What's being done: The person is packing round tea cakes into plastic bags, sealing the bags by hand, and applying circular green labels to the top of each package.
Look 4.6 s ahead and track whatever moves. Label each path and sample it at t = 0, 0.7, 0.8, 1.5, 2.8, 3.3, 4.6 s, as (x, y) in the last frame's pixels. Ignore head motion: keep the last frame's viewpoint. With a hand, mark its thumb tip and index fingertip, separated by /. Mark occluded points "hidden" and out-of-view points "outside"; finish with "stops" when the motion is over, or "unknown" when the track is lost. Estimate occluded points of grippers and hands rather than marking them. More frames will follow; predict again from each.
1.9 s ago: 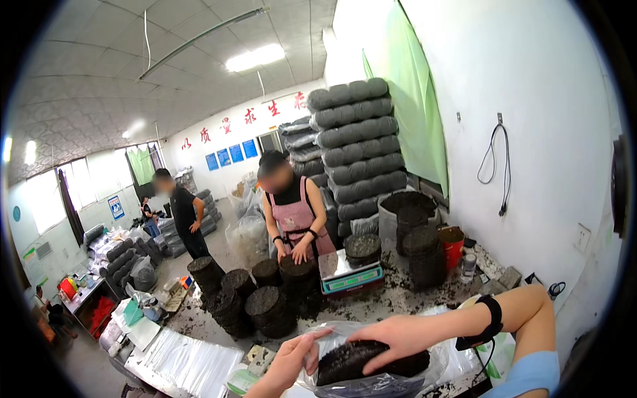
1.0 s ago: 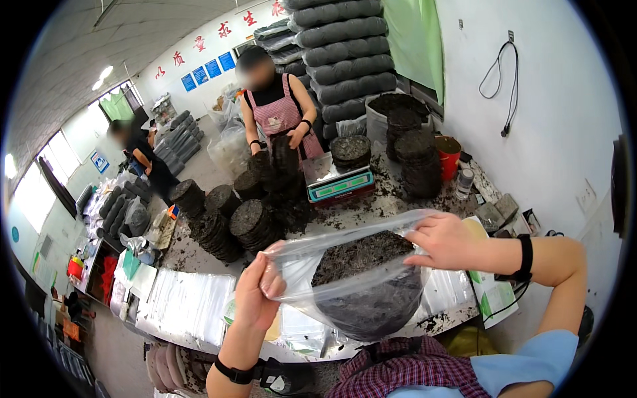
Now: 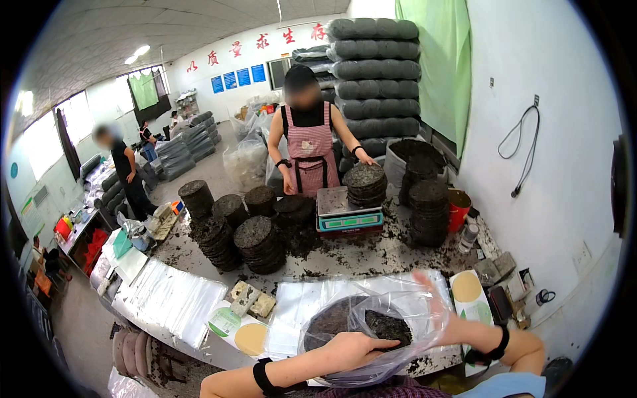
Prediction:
clear plastic bag of stacked tea cakes: (363, 333) (359, 337) (346, 342) (351, 355) (334, 360) (315, 364) (327, 340)
left hand: (382, 354)/(398, 343) (325, 341)/(311, 300) (343, 340)/(342, 314) (332, 317)/(347, 315) (362, 350)/(363, 336) (325, 339)/(320, 325) (337, 348)/(332, 342)
right hand: (410, 352)/(419, 279) (401, 297)/(406, 305) (395, 296)/(399, 304) (379, 303)/(363, 300) (350, 332)/(342, 305) (344, 334)/(332, 300) (357, 360)/(358, 355)

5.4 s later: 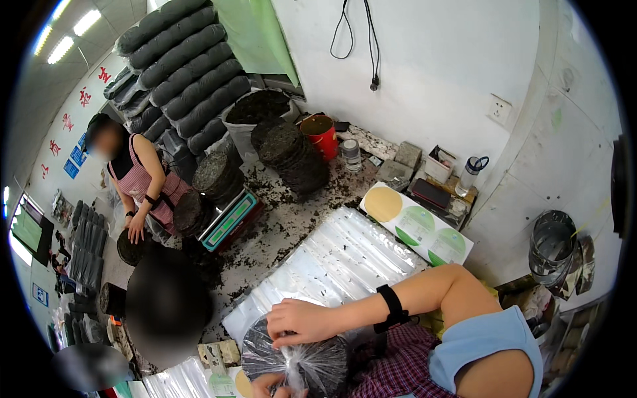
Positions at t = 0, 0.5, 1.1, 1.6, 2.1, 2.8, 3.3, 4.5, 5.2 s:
clear plastic bag of stacked tea cakes: (296, 358) (291, 354) (294, 348) (285, 329) (279, 331) (281, 353) (268, 356) (331, 274) (314, 239)
round green label: (416, 226) hidden hidden (420, 226) (419, 224) (369, 137) (266, 354) hidden hidden
left hand: (300, 388)/(289, 389) (310, 368)/(305, 348) (308, 368)/(303, 349) (304, 352)/(297, 329) (306, 355)/(297, 331) (299, 359)/(273, 334) (281, 354)/(236, 327) (302, 312)/(285, 295) (307, 247)/(289, 232)
right hand: (278, 344)/(279, 336) (216, 192)/(205, 136) (376, 200)/(374, 191) (405, 245)/(406, 243) (407, 243)/(410, 235) (389, 185)/(384, 161) (300, 382)/(269, 350) (393, 229)/(392, 227) (314, 201)/(317, 200)

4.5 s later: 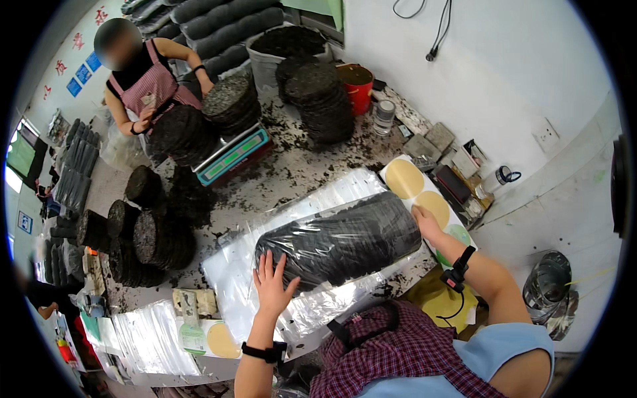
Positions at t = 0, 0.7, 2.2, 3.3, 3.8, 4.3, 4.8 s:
clear plastic bag of stacked tea cakes: (338, 242) (328, 198) (360, 289) (358, 289) (351, 293) (333, 308) outside
left hand: (299, 279)/(284, 256) (319, 206)/(302, 184) (306, 303)/(293, 289) (292, 314)/(282, 302) (284, 324)/(276, 316) (276, 368)/(279, 356) outside
right hand: (412, 210)/(410, 207) (337, 155)/(339, 156) (388, 249)/(391, 219) (431, 222)/(421, 221) (370, 265)/(366, 242) (379, 232)/(366, 248) (269, 373)/(276, 378)

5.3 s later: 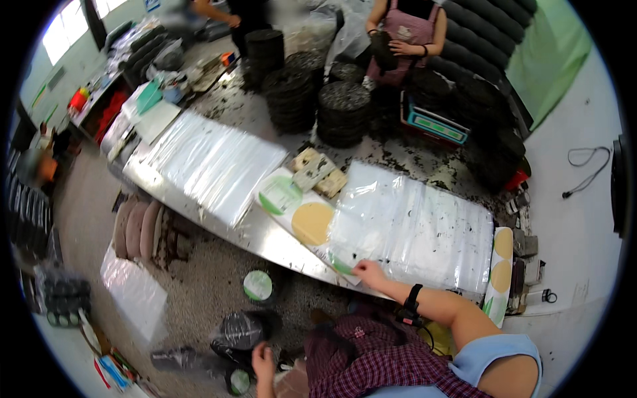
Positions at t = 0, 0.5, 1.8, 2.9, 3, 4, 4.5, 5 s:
clear plastic bag: (366, 234) (352, 234) (257, 313) (380, 281) (379, 277) (433, 244) (423, 255) (409, 250)
left hand: (269, 349)/(264, 343) (320, 339)/(316, 331) (215, 319)/(220, 318) (354, 300)/(348, 278) (360, 310)/(353, 285) (400, 271)/(394, 269) (415, 248)/(417, 254) (386, 245)/(394, 252)
right hand: (352, 271)/(355, 271) (364, 239)/(366, 241) (357, 298)/(350, 291) (395, 301)/(386, 297) (391, 303)/(382, 300) (470, 228)/(470, 227) (438, 260)/(437, 259) (430, 227)/(430, 224)

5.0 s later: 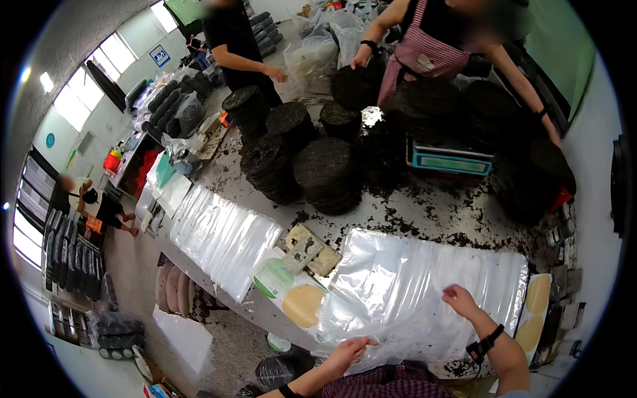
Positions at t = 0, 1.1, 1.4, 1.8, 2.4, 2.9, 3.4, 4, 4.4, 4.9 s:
clear plastic bag: (403, 333) (313, 322) (324, 369) (295, 378) (243, 388) (243, 357) (225, 384) (255, 354) (271, 363) (270, 345)
dark round tea cakes: (322, 162) (268, 251) (298, 323) (314, 328) (245, 390) (246, 338) (226, 342) (200, 332) (237, 351) (241, 326)
left hand: (365, 339)/(376, 343) (249, 308)/(277, 308) (257, 336)/(276, 328) (251, 357)/(263, 351) (215, 377)/(224, 374) outside outside outside/(172, 389) (203, 357)/(209, 351) (204, 330)/(211, 330)
right hand: (441, 297)/(444, 290) (308, 265)/(296, 251) (338, 352)/(372, 302) (352, 324)/(345, 312) (275, 393)/(254, 379) (248, 329)/(255, 313) (232, 336)/(232, 320) (207, 323)/(204, 311) (256, 332)/(249, 324) (267, 309)/(262, 305)

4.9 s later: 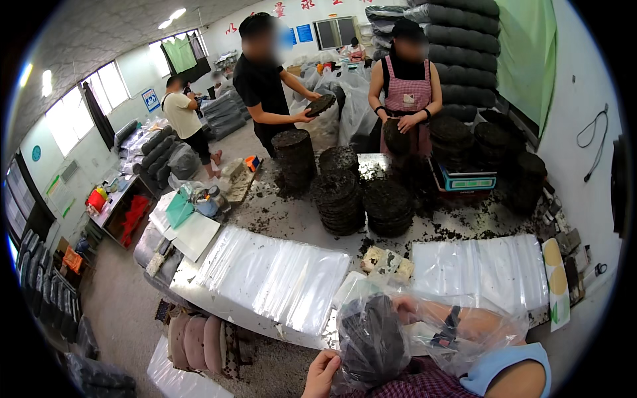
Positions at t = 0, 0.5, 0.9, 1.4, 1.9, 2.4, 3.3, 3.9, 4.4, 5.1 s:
clear plastic bag: (418, 333) (405, 342) (423, 350) (417, 336) (425, 331) (396, 339) (388, 321) (385, 330) (372, 308) (366, 297)
dark round tea cakes: (371, 338) (373, 338) (376, 339) (368, 342) (382, 326) (355, 343) (348, 326) (359, 325) stops
left hand: (339, 354)/(344, 353) (307, 326)/(310, 327) (339, 341)/(351, 344) (337, 329)/(347, 331) (359, 323)/(354, 322) (339, 346)/(327, 344) (391, 323)/(390, 315) (344, 333)/(351, 335) (319, 313)/(330, 316) (325, 305)/(332, 304)
right hand: (394, 309)/(384, 311) (405, 320)/(392, 318) (406, 336)/(400, 334) (396, 338)/(395, 340) (405, 330)/(406, 329) (377, 329)/(374, 334) (364, 325)/(357, 324) (384, 349)/(371, 339) (405, 214)/(416, 225) (396, 204)/(413, 216)

